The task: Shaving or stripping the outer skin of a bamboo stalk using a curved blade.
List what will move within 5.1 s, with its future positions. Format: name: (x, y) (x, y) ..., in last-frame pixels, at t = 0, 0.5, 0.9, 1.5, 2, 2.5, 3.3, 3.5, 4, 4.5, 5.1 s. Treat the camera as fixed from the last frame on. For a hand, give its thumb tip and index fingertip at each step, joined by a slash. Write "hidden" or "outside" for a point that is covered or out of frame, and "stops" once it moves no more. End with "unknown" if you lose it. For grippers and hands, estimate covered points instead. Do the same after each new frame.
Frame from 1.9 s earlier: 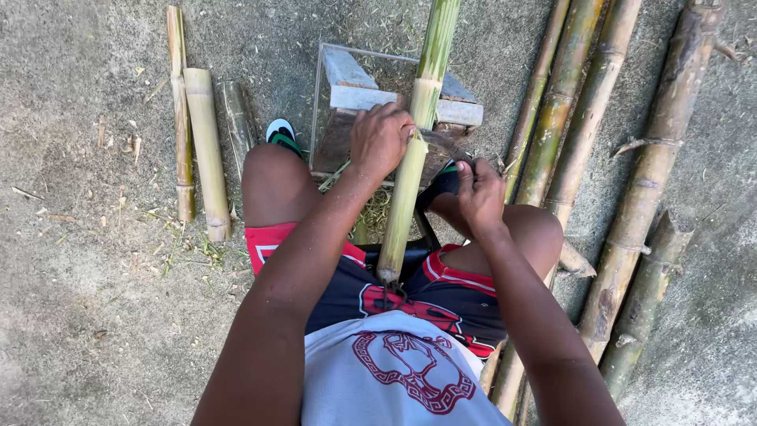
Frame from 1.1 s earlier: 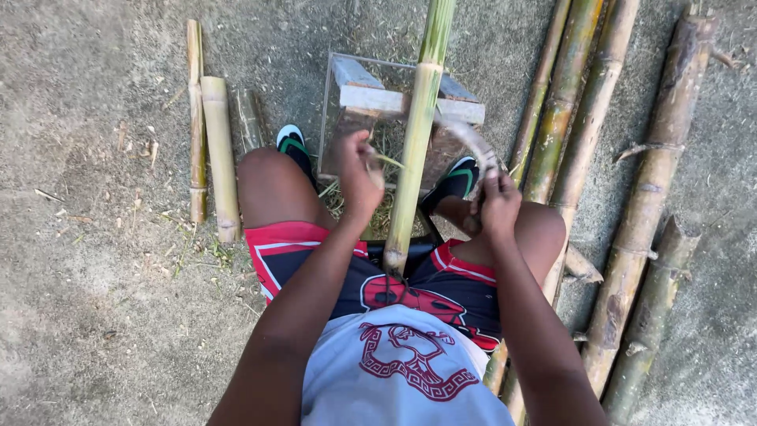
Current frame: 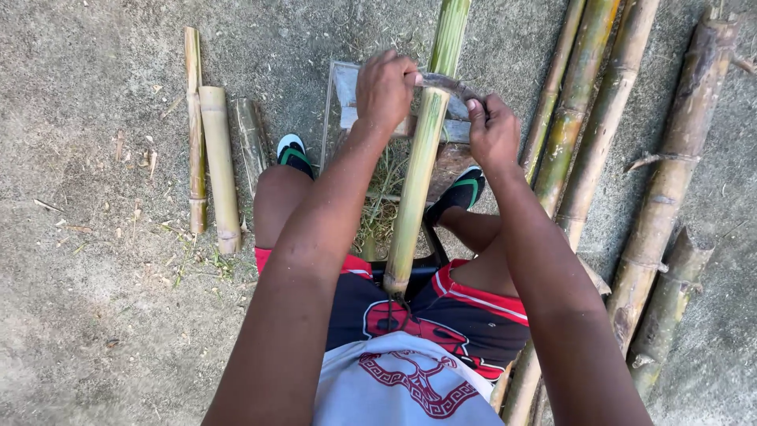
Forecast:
curved sickle blade: (455, 88) (439, 164) (449, 104) (445, 133) (450, 103) (450, 97) (480, 123) (478, 118) (457, 92) (451, 99) (450, 122)
left hand: (416, 78)/(414, 73) (406, 147)/(402, 149) (410, 94)/(409, 93) (396, 119)/(393, 128) (408, 97)/(407, 97) (402, 89)/(401, 89) (433, 228)/(402, 182) (420, 224)/(392, 177) (424, 203)/(400, 174) (421, 85)/(414, 87) (409, 116)/(409, 116)
right hand: (471, 102)/(479, 116) (450, 180)/(458, 189) (460, 122)/(465, 136) (460, 142)/(462, 157) (461, 119)/(467, 127) (466, 107)/(471, 124) (497, 159)/(485, 173) (493, 153)/(481, 168) (478, 114)/(472, 133) (465, 110)/(472, 125) (466, 134)/(471, 143)

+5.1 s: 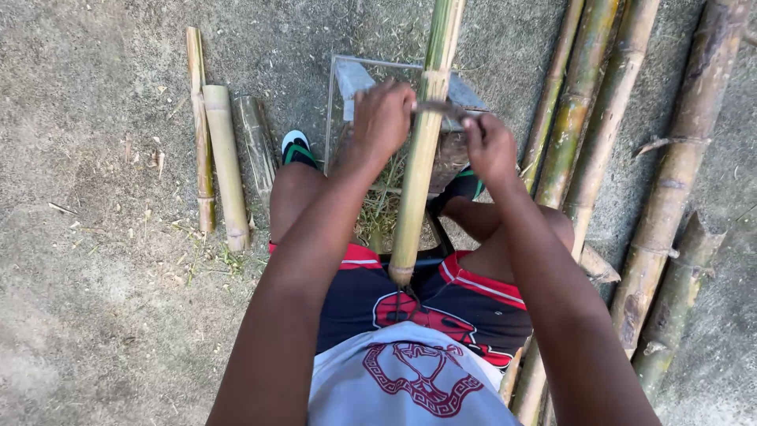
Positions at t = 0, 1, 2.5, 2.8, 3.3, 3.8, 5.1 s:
curved sickle blade: (452, 110) (444, 153) (455, 81) (453, 79) (443, 192) (479, 96) (459, 144)
left hand: (411, 105)/(410, 106) (402, 144)/(403, 146) (413, 73)/(412, 70) (414, 69)/(412, 66) (404, 195)/(396, 189) (429, 221)/(402, 201) (413, 128)/(409, 133)
right hand: (468, 122)/(473, 131) (458, 166)/(464, 177) (468, 94)/(477, 108) (468, 88)/(479, 99) (456, 200)/(460, 203) (501, 127)/(493, 144) (471, 157)/(476, 169)

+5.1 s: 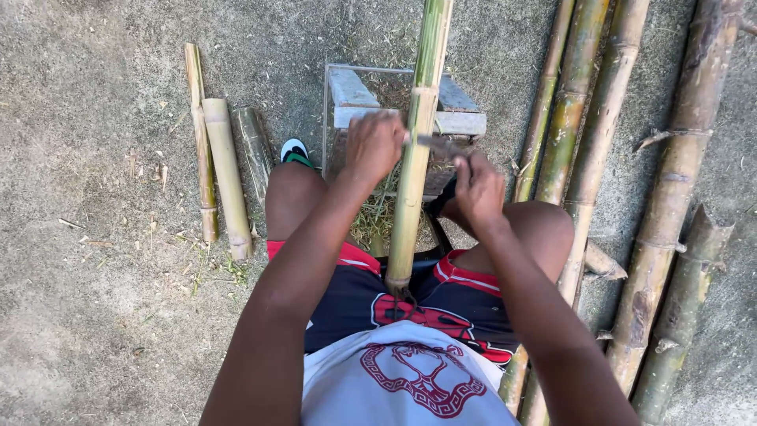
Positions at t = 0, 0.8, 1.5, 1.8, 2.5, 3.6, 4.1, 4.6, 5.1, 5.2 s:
curved sickle blade: (446, 146) (485, 120) (444, 85) (440, 96) (440, 90) (445, 83) (439, 184) (446, 84) (461, 105) (460, 111)
left hand: (400, 132)/(397, 138) (432, 204)/(402, 192) (406, 86)/(394, 64) (399, 87)/(396, 84) (398, 83)/(395, 83) (406, 75)/(400, 77) (392, 185)/(390, 188) (404, 73)/(404, 73) (419, 90)/(417, 93) (410, 103)/(413, 106)
right hand: (458, 158)/(464, 170) (500, 152)/(488, 164) (459, 100)/(462, 116) (455, 108)/(464, 123) (455, 103)/(464, 116) (464, 95)/(475, 108) (458, 185)/(464, 187) (465, 99)/(473, 111) (478, 121)/(486, 135) (476, 131)/(481, 141)

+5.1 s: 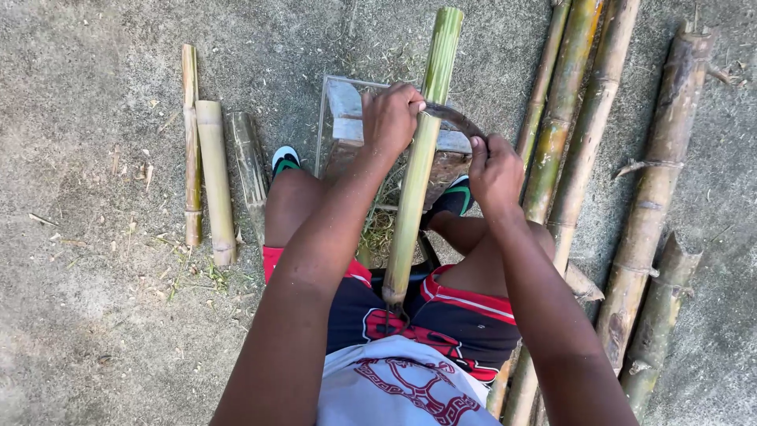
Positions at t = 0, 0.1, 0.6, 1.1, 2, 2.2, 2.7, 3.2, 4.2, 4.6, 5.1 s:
curved sickle blade: (461, 121) (460, 127) (482, 166) (480, 117) (447, 97) (446, 102) (435, 168) (446, 103) (448, 101) (447, 128) (448, 160)
left hand: (421, 104)/(418, 106) (411, 115)/(413, 118) (412, 194)/(388, 171) (407, 226)/(394, 187) (412, 89)/(403, 90) (410, 91)/(402, 91) (390, 161)/(388, 164) (405, 93)/(400, 91) (411, 90)/(405, 86) (413, 115)/(406, 114) (407, 142)/(406, 143)
right hand: (477, 137)/(484, 151) (474, 146)/(479, 157) (495, 202)/(485, 215) (496, 145)/(488, 159) (460, 110)/(467, 123) (458, 117)/(467, 130) (447, 183)/(450, 188) (459, 117)/(468, 130) (460, 115)/(470, 130) (461, 144)/(468, 159) (460, 176)/(466, 194)

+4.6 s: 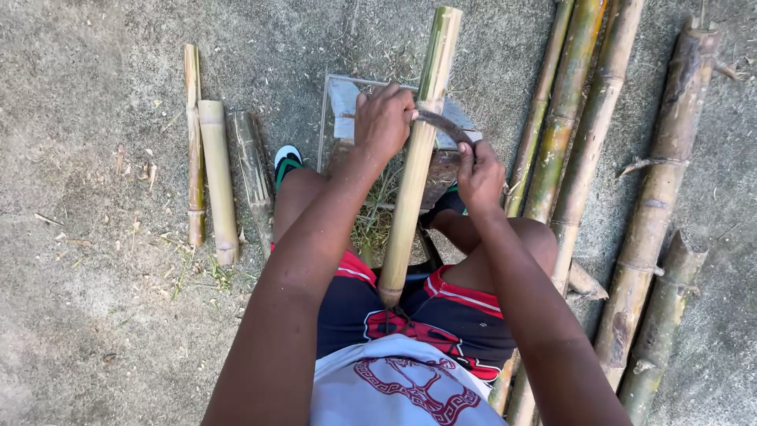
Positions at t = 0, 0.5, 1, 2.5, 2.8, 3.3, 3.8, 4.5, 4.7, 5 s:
curved sickle blade: (450, 127) (450, 159) (455, 135) (443, 217) (498, 161) (439, 105) (438, 105) (436, 109) (438, 116) (437, 168)
left hand: (414, 114)/(408, 113) (409, 141)/(407, 142) (412, 121)/(410, 122) (397, 205)/(396, 210) (438, 214)/(402, 171) (421, 225)/(396, 180) (404, 97)/(398, 92) (405, 95)/(398, 96) (402, 103)/(400, 105) (396, 151)/(395, 158)
right hand: (464, 144)/(471, 158) (462, 176)/(469, 193) (470, 152)/(475, 168) (458, 229)/(457, 233) (508, 198)/(497, 208) (455, 120)/(464, 139) (449, 115)/(460, 131) (448, 119)/(458, 133) (451, 128)/(460, 139) (449, 180)/(450, 181)

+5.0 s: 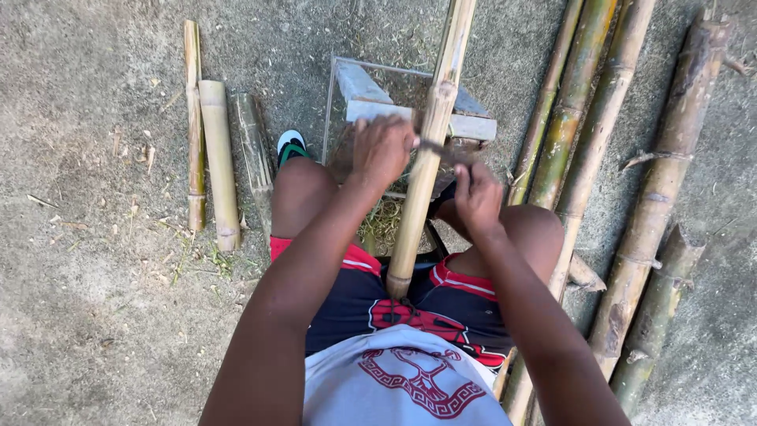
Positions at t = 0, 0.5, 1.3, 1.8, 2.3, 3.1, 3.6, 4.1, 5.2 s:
curved sickle blade: (450, 154) (453, 104) (438, 177) (461, 89) (461, 123) (462, 87) (461, 151) (463, 91) (457, 118)
left hand: (408, 135)/(407, 142) (417, 90)/(414, 89) (397, 169)/(394, 172) (428, 77)/(421, 76) (425, 102)/(423, 108) (427, 74)/(425, 74) (431, 125)/(428, 128) (431, 75)/(426, 75) (417, 106)/(416, 104)
right hand: (462, 166)/(463, 167) (464, 117)/(465, 132) (449, 186)/(452, 192) (475, 104)/(484, 120) (475, 138)/(477, 152) (476, 102)/(486, 119) (477, 165)/(480, 181) (477, 108)/(480, 124) (470, 131)/(476, 146)

